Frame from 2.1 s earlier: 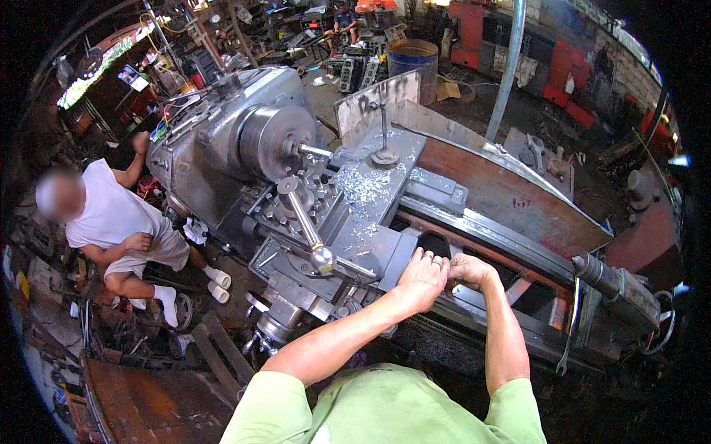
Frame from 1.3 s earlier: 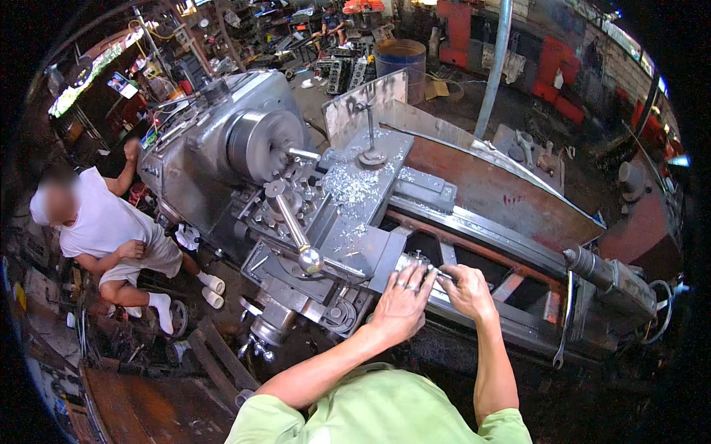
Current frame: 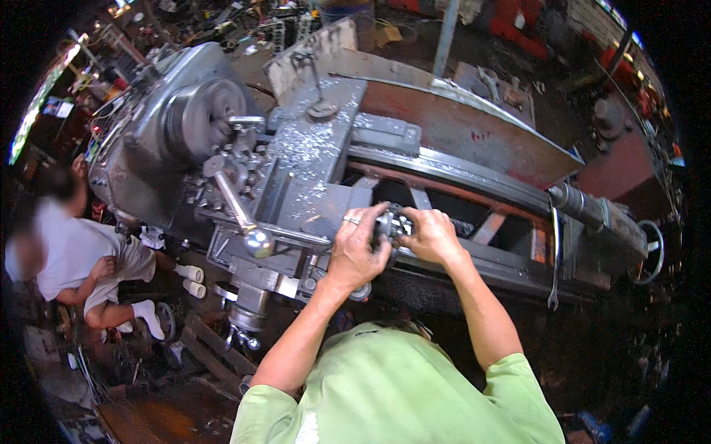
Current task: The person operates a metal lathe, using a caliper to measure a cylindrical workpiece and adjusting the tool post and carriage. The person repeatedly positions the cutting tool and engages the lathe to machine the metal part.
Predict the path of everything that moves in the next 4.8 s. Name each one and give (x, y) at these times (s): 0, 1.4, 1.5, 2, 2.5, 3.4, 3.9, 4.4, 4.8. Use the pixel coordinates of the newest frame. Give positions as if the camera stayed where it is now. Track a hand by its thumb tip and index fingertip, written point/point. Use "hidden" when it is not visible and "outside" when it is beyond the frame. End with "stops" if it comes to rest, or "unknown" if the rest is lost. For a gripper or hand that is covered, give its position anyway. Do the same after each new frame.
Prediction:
small chrome compound-slide crank with dial: (391, 225) (401, 225) (402, 224) (398, 224) (401, 226) (408, 228) stops
left hand: (381, 238)/(383, 205) (204, 156)/(203, 150) (203, 156)/(202, 150) (203, 157)/(203, 151) (204, 155)/(204, 150) (205, 158)/(206, 153) (206, 157)/(204, 152) (195, 225)/(186, 213) (246, 327)/(233, 310)
right hand: (400, 240)/(402, 215) (402, 245)/(413, 210) (404, 242)/(418, 210) (403, 237)/(404, 202) (410, 240)/(424, 212) (425, 249)/(428, 242) (427, 242)/(429, 234) (426, 229)/(426, 219) (429, 246)/(433, 235)

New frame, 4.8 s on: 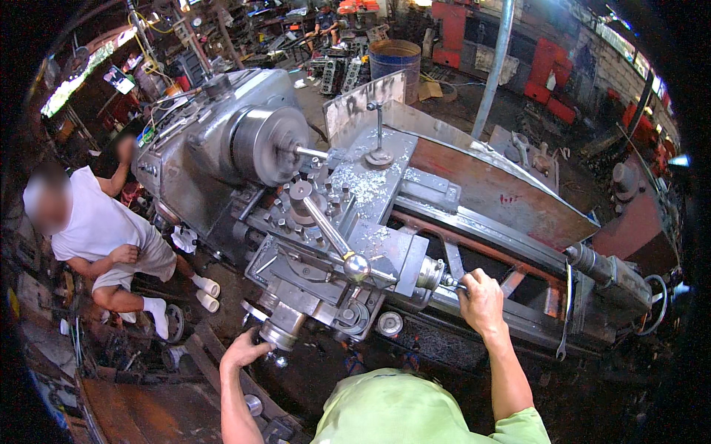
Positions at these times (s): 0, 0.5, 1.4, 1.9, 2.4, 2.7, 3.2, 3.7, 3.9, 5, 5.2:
left hand: (272, 346)/(258, 328) (278, 340)/(270, 324) (278, 335)/(252, 314) (363, 339)/(354, 314) (422, 336)/(424, 307) (436, 321)/(444, 287) (444, 292)/(451, 265) (446, 283)/(450, 260) (448, 280)/(450, 259) (443, 283)/(448, 265) (441, 285)/(447, 265)
right hand: (461, 292)/(465, 283) (443, 291)/(448, 272) (450, 286)/(451, 275) (446, 276)/(449, 281) (447, 271)/(448, 279) (448, 269)/(447, 279) (449, 269)/(444, 276) (449, 267)/(447, 284) (449, 266)/(447, 288) (446, 298)/(453, 269) (447, 289)/(452, 268)

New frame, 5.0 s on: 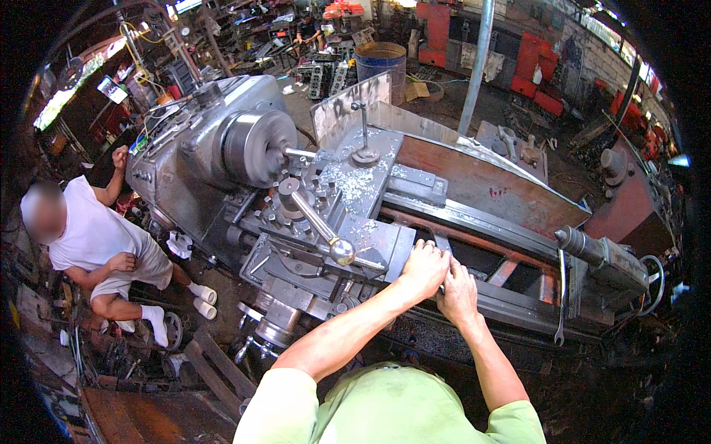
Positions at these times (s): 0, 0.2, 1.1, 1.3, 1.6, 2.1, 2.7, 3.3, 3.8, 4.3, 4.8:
left hand: (435, 274)/(439, 256) (433, 277)/(438, 257) (434, 276)/(442, 246) (435, 287)/(439, 257) (433, 292)/(439, 263) (433, 286)/(440, 259) (434, 280)/(442, 253) (438, 273)/(442, 247) (436, 268)/(440, 244) (427, 277)/(438, 247) (426, 286)/(434, 256)
right hand: (439, 289)/(443, 260) (439, 280)/(443, 258) (442, 278)/(444, 267) (444, 276)/(442, 266) (443, 274)/(438, 263) (441, 272)/(443, 267) (441, 277)/(448, 274) (439, 275)/(444, 279) (440, 265)/(445, 257) (441, 285)/(443, 265) (437, 278)/(439, 261)

